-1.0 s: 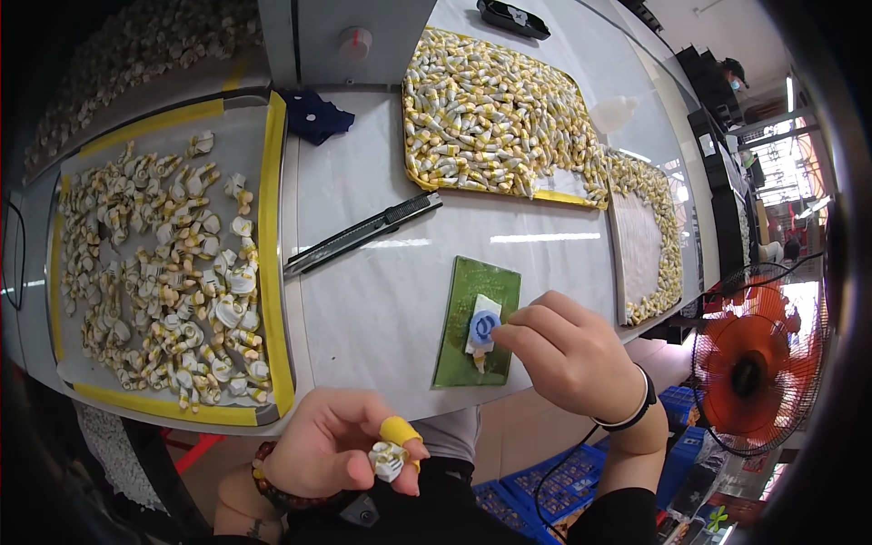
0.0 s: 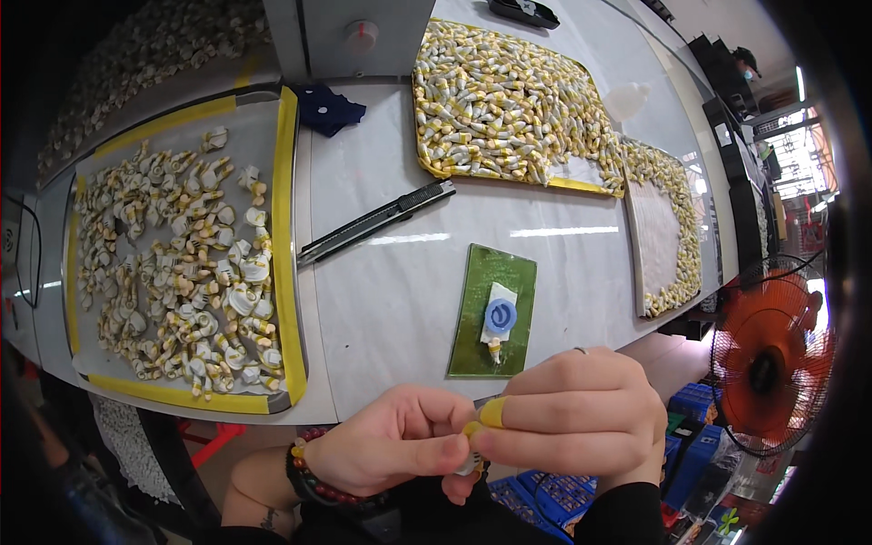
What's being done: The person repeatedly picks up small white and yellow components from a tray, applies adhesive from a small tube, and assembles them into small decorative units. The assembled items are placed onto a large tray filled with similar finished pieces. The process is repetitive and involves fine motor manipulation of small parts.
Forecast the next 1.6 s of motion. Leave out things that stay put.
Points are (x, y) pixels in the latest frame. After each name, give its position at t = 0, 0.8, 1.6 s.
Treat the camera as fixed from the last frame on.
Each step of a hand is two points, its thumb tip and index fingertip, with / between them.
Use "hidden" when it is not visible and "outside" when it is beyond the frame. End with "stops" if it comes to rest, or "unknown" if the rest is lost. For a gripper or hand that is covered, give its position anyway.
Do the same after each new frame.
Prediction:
white and yellow figurine body: (469, 462) (468, 455) (427, 453)
small white and yellow limb piece: hidden (491, 462) (446, 467)
left hand: (456, 440)/(480, 453) (471, 477)/(467, 433) (434, 495)/(433, 433)
right hand: (495, 434)/(486, 438) (511, 461)/(512, 449) (681, 267)/(683, 262)

